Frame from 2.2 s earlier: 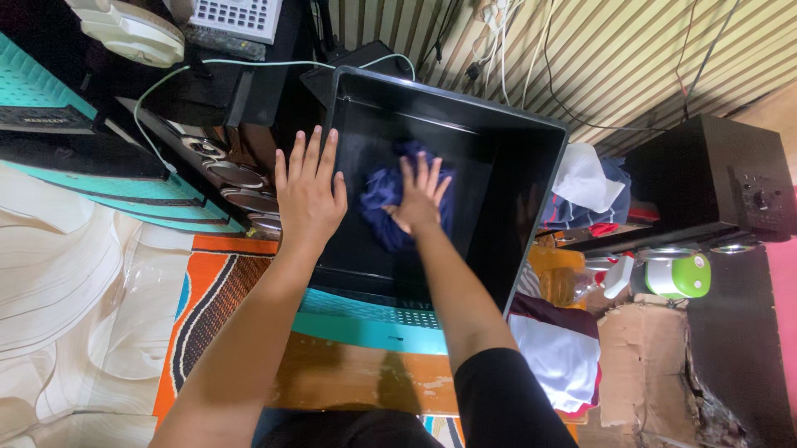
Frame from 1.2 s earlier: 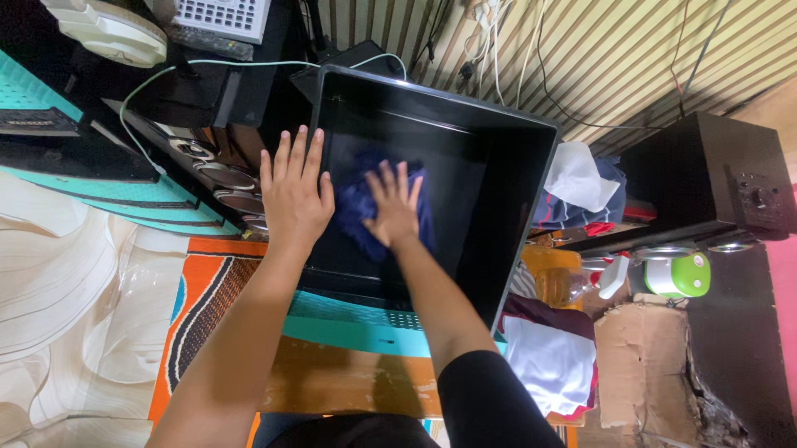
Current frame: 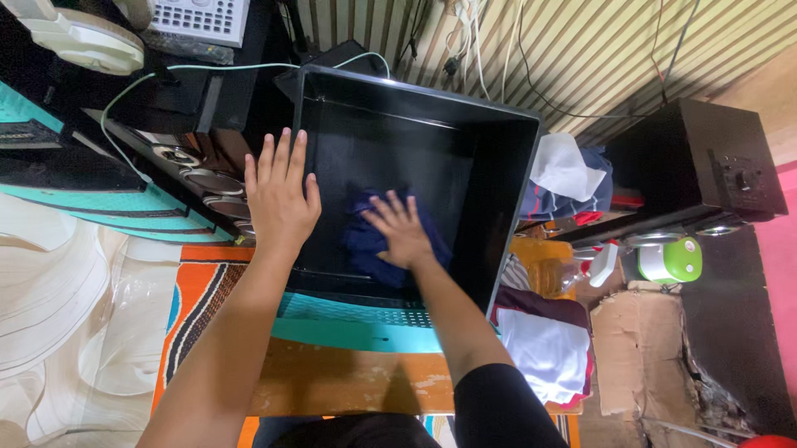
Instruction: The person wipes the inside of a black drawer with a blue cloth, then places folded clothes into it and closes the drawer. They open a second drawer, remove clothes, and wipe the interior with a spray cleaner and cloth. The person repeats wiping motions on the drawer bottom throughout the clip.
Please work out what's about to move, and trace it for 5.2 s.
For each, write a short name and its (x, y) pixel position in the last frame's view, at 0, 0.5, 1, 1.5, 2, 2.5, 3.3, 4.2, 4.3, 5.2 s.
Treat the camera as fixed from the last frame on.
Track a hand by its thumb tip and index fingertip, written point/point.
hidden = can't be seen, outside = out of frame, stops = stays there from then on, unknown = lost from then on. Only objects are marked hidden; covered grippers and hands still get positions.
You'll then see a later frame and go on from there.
dark blue wiping cloth: (389, 236) (382, 187) (363, 234) (409, 191) (385, 232) (401, 245) (469, 265) (630, 259) (598, 258) (560, 258)
black drawer with teal front: (401, 207) (408, 210) (409, 210) (406, 207) (388, 203) (374, 200) (382, 190) (369, 225) stops
left hand: (311, 176)/(302, 131) (315, 176)/(304, 132) (315, 176)/(306, 132) (313, 174)/(302, 130) (305, 174)/(295, 129) (302, 173)/(288, 127) (314, 162)/(302, 116) (468, 241)/(456, 205) (488, 256)/(474, 220) (519, 340)/(512, 296)
right hand: (381, 259)/(365, 211) (363, 193)/(384, 140) (351, 258)/(334, 210) (394, 193)/(425, 147) (380, 239)/(374, 203) (407, 249)/(420, 220) (476, 279)/(508, 265) (651, 256)/(697, 261) (611, 254)/(652, 256) (585, 299)/(596, 289)

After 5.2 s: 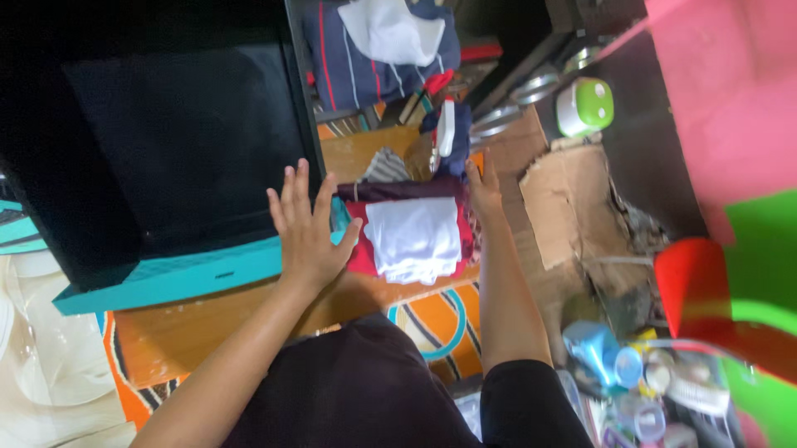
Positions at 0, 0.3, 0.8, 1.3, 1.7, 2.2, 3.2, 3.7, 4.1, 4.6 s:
folded stack of white, red and maroon clothes: (411, 230) (411, 230) (416, 236) (421, 240) (420, 239) (430, 238) (428, 239) (160, 208) (198, 193) (195, 209)
left hand: (359, 219)/(331, 171) (388, 311)/(372, 268) (391, 253)/(342, 236) (402, 254)/(363, 249) (390, 259)/(356, 237) (416, 252)/(366, 226) (384, 291)/(341, 228) (75, 267)/(11, 207) (144, 223)/(93, 183) (156, 157)/(100, 108)
right hand: (469, 164)/(485, 152) (468, 224)/(508, 200) (459, 230)/(485, 200) (462, 238)/(469, 213) (462, 237)/(471, 214) (465, 234)/(468, 212) (503, 244)/(481, 204) (249, 191)/(248, 142) (243, 187)/(265, 157) (227, 225)/(256, 150)

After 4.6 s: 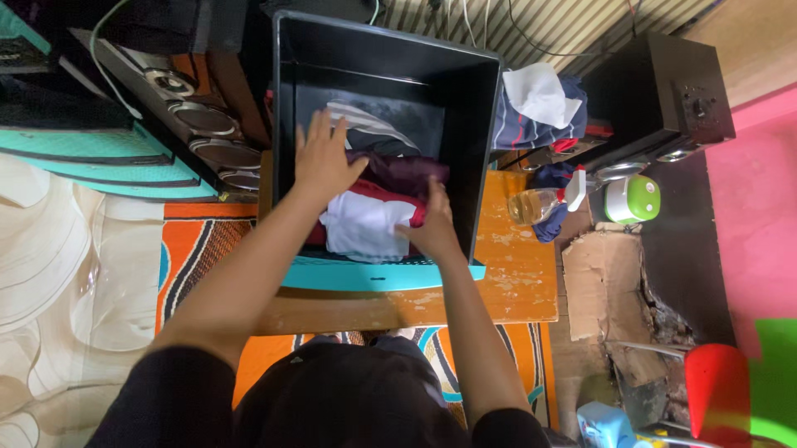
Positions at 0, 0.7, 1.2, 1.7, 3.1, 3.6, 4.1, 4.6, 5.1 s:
folded navy striped clothes with white piece on top: (540, 107) (540, 107) (540, 107) (540, 107) (534, 98) (615, 56) (411, 111) (379, 107) (381, 114)
left hand: (364, 163)/(340, 117) (384, 162)/(348, 166) (388, 167)/(372, 149) (379, 175)/(358, 129) (510, 109)/(492, 88) (570, 79)/(554, 34) (386, 124)/(358, 72) (373, 143)/(364, 117) (362, 150)/(353, 140)
right hand: (395, 229)/(436, 175) (386, 223)/(408, 193) (385, 222)/(418, 188) (397, 220)/(435, 185) (547, 107)/(563, 91) (613, 88)/(649, 59) (436, 131)/(469, 97) (392, 134)/(413, 93) (390, 148)/(396, 109)

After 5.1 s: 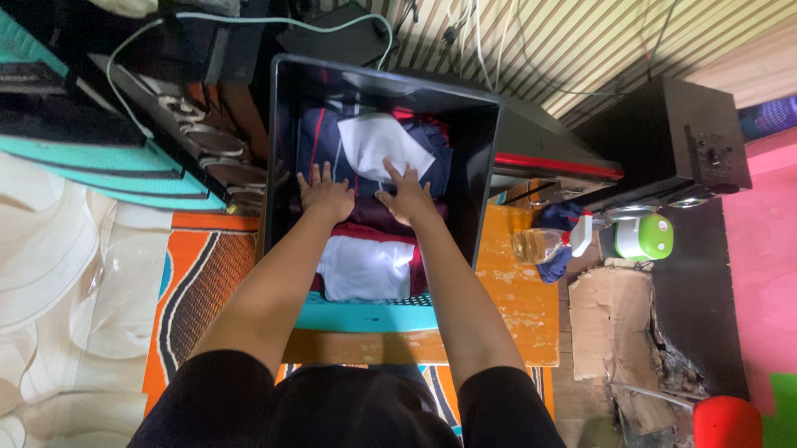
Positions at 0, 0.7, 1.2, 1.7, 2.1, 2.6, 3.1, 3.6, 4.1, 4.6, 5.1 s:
black drawer with teal front: (376, 199) (375, 202) (380, 206) (345, 238) (157, 286) outside outside outside outside outside outside
folded navy striped clothes with white piece on top: (376, 152) outside outside outside outside outside outside outside outside outside hidden
left hand: (351, 191)/(344, 180) (315, 241)/(281, 202) (285, 266)/(263, 252) (241, 307)/(231, 313) (59, 364)/(49, 373) outside outside outside outside outside outside
right hand: (378, 193)/(387, 155) (439, 264)/(480, 224) (457, 281)/(479, 258) (444, 291)/(458, 272) (319, 308)/(329, 286) (145, 282)/(162, 267) (100, 275)/(125, 259) (111, 278)/(139, 256) (112, 267)/(140, 244) (109, 216)/(136, 197) (111, 147)/(136, 135)

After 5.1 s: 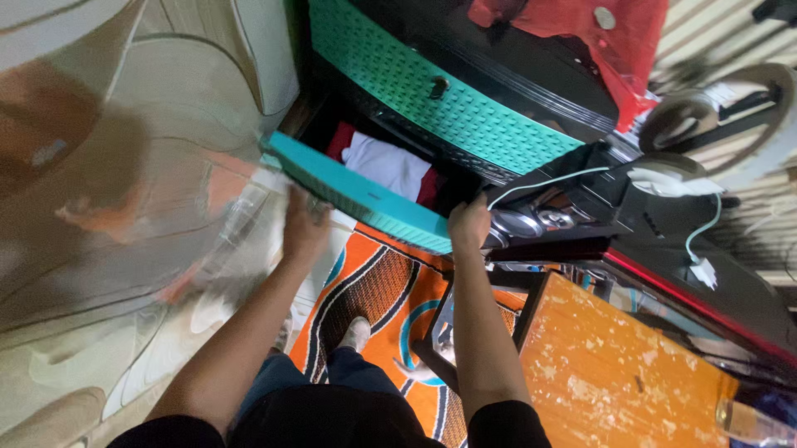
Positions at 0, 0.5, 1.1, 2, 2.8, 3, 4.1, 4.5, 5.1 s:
black drawer with teal front: (380, 168) (387, 157) (384, 165) (387, 138) stops
black drawer with teal front: (382, 191) (382, 191) (382, 191) (361, 177) (349, 197) (351, 214) (385, 309) (486, 327) (622, 395)
left hand: (330, 202)/(294, 175) (356, 185)/(344, 152) (323, 189)/(300, 161) (323, 146)/(282, 126) (292, 174)/(273, 151) (283, 185)/(269, 177) (294, 348)/(277, 352) (389, 360)/(373, 355) (533, 398)/(513, 389)
right hand: (464, 202)/(479, 196) (440, 210)/(505, 194) (428, 220)/(464, 209) (428, 191)/(449, 193) (400, 232)/(424, 229) (409, 238)/(426, 229) (465, 350)/(474, 338) (570, 396)/(582, 386) outside

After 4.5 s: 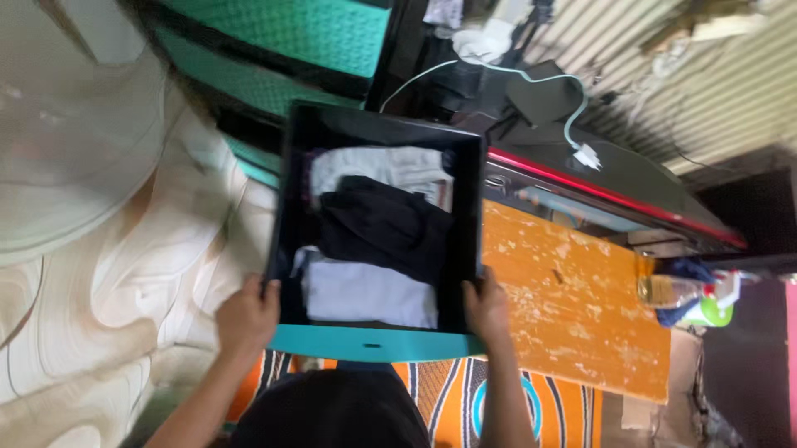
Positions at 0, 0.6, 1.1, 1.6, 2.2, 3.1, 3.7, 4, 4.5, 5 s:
black drawer with teal front: (379, 236) (523, 275) (545, 285) (549, 283) (544, 275) (559, 279) (549, 277) stops
folded stack of black and white striped clothes: (384, 212) (384, 212) (384, 212) (384, 212) (384, 212) (384, 212) (535, 255) (522, 254) (527, 255) (532, 252)
left hand: (275, 280)/(261, 281) (429, 289)/(413, 287) (469, 306)/(451, 300) (469, 309)/(451, 304) (473, 296)/(459, 292) (481, 304)/(466, 300) (529, 261)/(479, 223) (512, 250)/(456, 222) (515, 248)/(480, 235) (526, 246)/(503, 233)
right hand: (467, 281)/(478, 270) (592, 343)/(605, 336) (605, 338)/(615, 328) (609, 334)/(621, 321) (607, 329)/(615, 327) (628, 332)/(636, 320) (565, 285)/(617, 260) (546, 267)/(590, 258) (555, 263)/(575, 253) (564, 264)/(560, 255)

